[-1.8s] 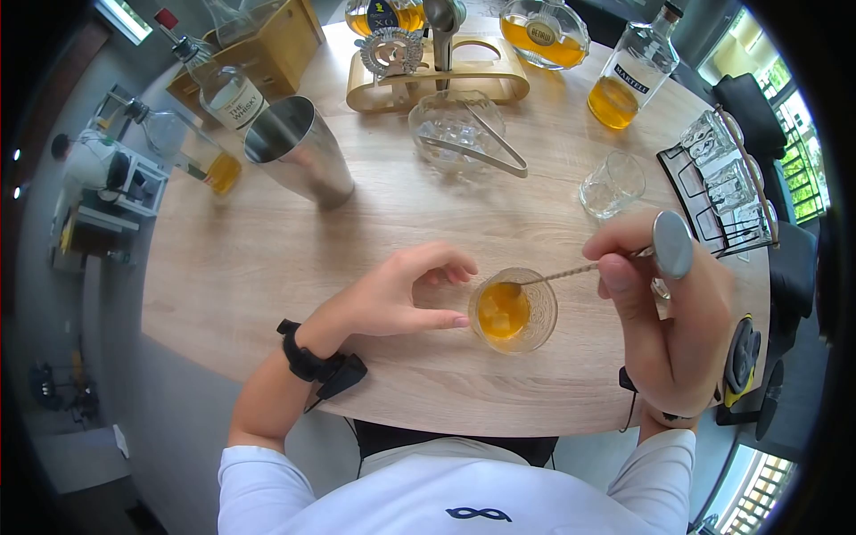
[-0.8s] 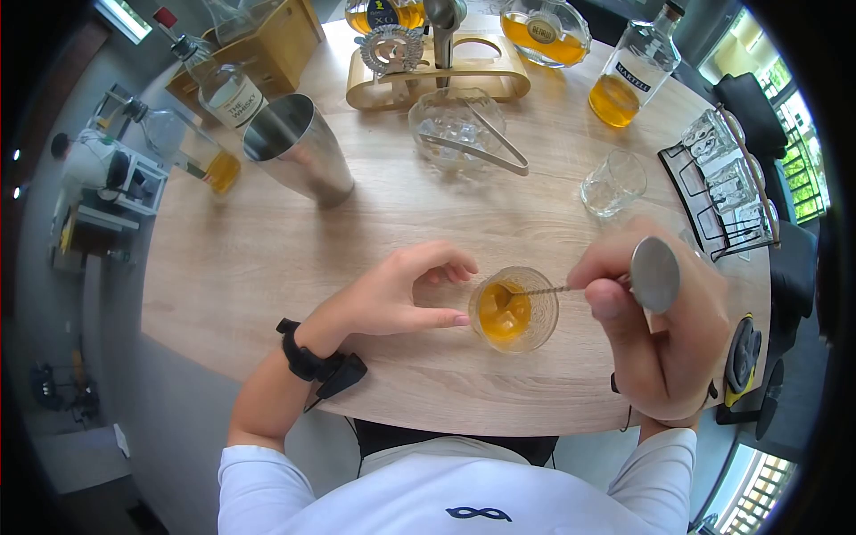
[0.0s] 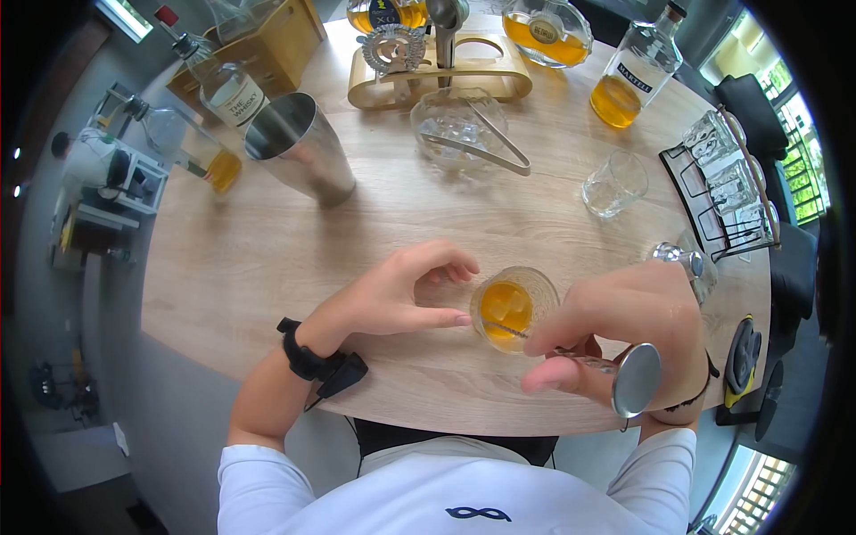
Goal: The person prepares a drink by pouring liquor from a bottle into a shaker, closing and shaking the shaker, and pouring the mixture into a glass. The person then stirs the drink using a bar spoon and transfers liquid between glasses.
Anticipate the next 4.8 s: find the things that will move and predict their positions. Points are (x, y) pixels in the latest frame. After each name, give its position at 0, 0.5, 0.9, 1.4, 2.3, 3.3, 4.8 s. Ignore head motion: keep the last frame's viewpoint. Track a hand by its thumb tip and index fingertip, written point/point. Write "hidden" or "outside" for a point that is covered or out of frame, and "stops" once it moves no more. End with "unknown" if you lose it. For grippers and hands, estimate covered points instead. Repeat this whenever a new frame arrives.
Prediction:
twisted metal bar spoon: (551, 349) (568, 264) (551, 337) (558, 305) (580, 288) (585, 304) (546, 325)
right hand: (516, 408)/(551, 348) (568, 259)/(585, 256) (560, 358)/(574, 337) (576, 313)/(580, 305) (587, 276)/(585, 270) (595, 294)/(609, 309) (568, 322)/(574, 324)

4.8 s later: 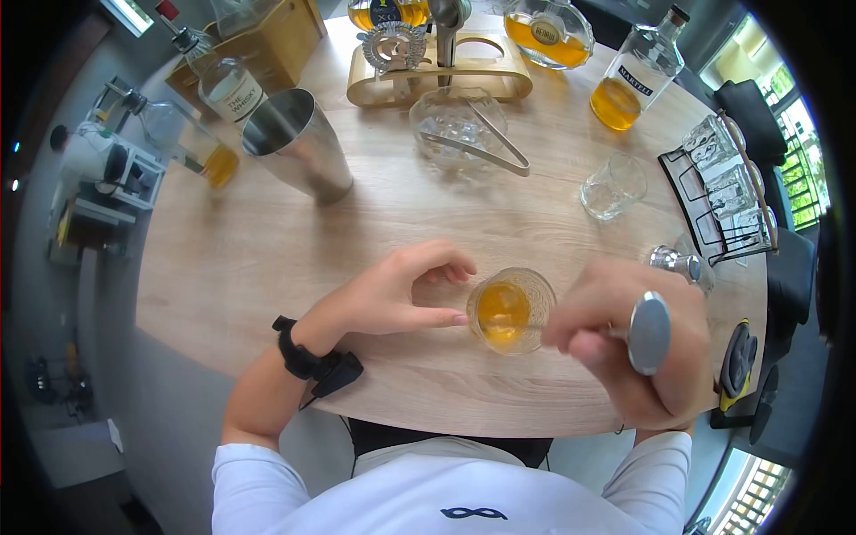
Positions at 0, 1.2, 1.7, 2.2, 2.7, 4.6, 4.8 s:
twisted metal bar spoon: (546, 328) (576, 290) (541, 310) (545, 336) (545, 312) (574, 310) (570, 277)
right hand: (568, 325)/(573, 326) (594, 277)/(594, 289) (544, 318)/(555, 321) (542, 370)/(549, 347) (566, 309)/(564, 306) (591, 296)/(601, 303) (601, 247)/(596, 258)

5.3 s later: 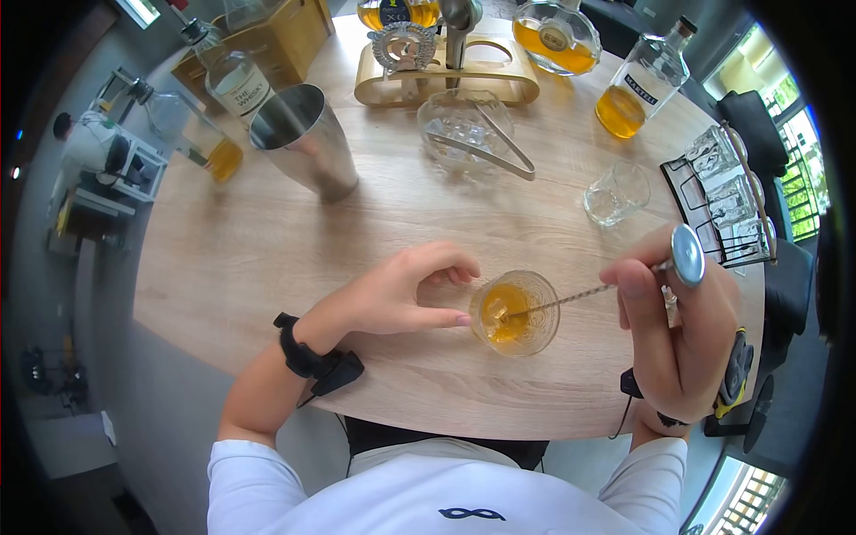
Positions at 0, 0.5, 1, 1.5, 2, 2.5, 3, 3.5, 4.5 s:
twisted metal bar spoon: (586, 293) (562, 322) (580, 307) (560, 303) (570, 338) (586, 299) (543, 334) (591, 287) (566, 332)
right hand: (615, 265)/(620, 277) (539, 352)/(599, 320) (576, 289)/(621, 297) (555, 319)/(599, 310) (556, 410)/(592, 360) (616, 292)/(615, 303) (557, 356)/(570, 328) (620, 250)/(620, 262) (616, 332)/(595, 327)

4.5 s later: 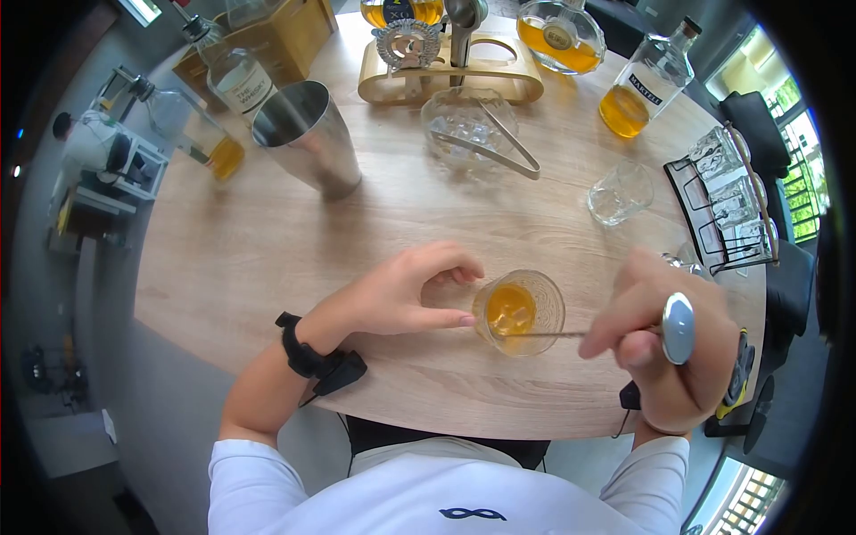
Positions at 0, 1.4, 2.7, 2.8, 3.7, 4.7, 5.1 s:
twisted metal bar spoon: (575, 334) (560, 313) (604, 303) (602, 289) (602, 324) (739, 305) (761, 312)
right hand: (627, 335)/(603, 329) (570, 301)/(588, 290) (641, 276)/(647, 279) (625, 268)/(632, 273) (563, 319)/(615, 314) (689, 241)/(710, 233) (714, 224)/(730, 203)

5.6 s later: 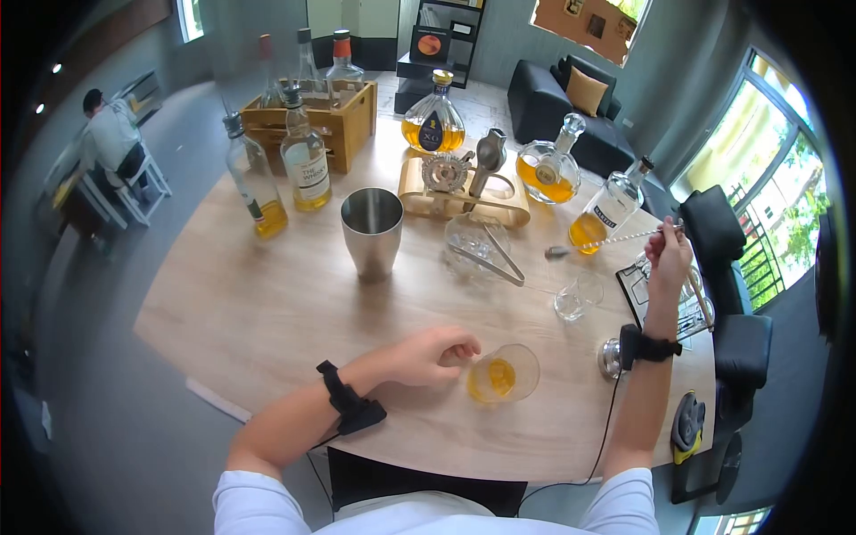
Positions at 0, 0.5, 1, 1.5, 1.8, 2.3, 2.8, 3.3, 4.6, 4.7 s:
twisted metal bar spoon: (615, 239) (570, 238) (541, 250) stops
small clear tumbler: (578, 297) (578, 297) (578, 297) (578, 297) (578, 297) (578, 297) (578, 297) (578, 297) (556, 347) (548, 362)
left hand: (456, 371)/(476, 353) (462, 373)/(475, 354) (465, 376)/(475, 356) (465, 382)/(478, 355) (480, 410)/(506, 342) (496, 413)/(516, 359) (490, 410)/(519, 359) (492, 413)/(516, 362) stops
right hand: (668, 217)/(663, 227) (609, 231)/(607, 235) (574, 258)/(575, 260) (591, 253)/(590, 249) (573, 339)/(567, 336) (546, 361)/(531, 361) (562, 362)/(538, 362) (547, 377)/(533, 367) (534, 370)/(553, 328) (530, 385)/(547, 338)

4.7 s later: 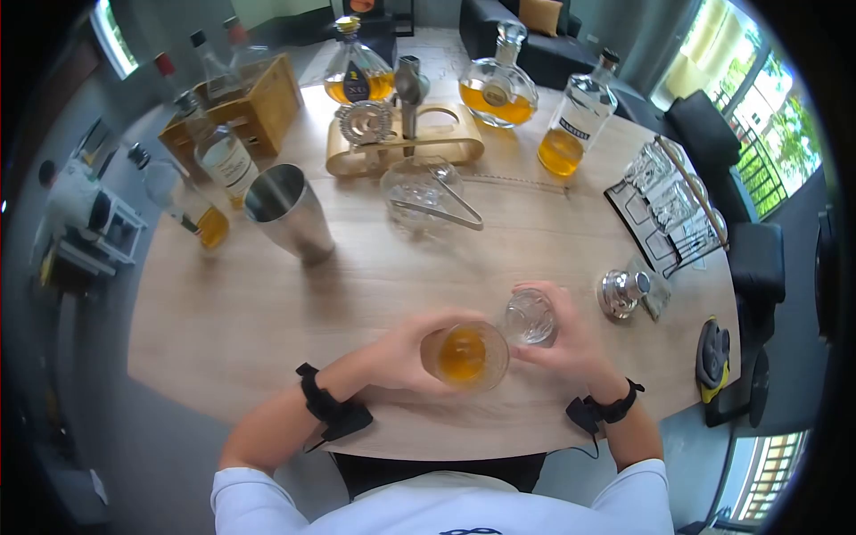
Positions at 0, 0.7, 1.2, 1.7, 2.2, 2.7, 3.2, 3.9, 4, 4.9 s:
textured mixing glass: (467, 354) (484, 325) (488, 323) (493, 321) (499, 323) (506, 317) (504, 310) (499, 308) (495, 302) (446, 319)
small clear tumbler: (530, 317) (519, 348) (515, 348) (517, 349) (521, 350) (531, 358) (527, 355) (522, 351) (519, 348) (526, 333)
left hand: (460, 392)/(483, 325) (474, 358)/(515, 286) (468, 347)/(523, 286) (467, 344)/(528, 290) (474, 330)/(530, 296) (502, 330)/(541, 314) (518, 323)/(546, 323) (479, 313)/(517, 282) (474, 304)/(515, 271) (451, 362)/(458, 280)
right hand: (513, 348)/(524, 288) (512, 380)/(518, 320) (509, 384)/(513, 319) (508, 384)/(516, 320) (510, 379)/(515, 312) (517, 373)/(519, 303) (517, 374)/(516, 305) (514, 375)/(517, 313) (513, 374)/(514, 316) (517, 363)/(517, 305)

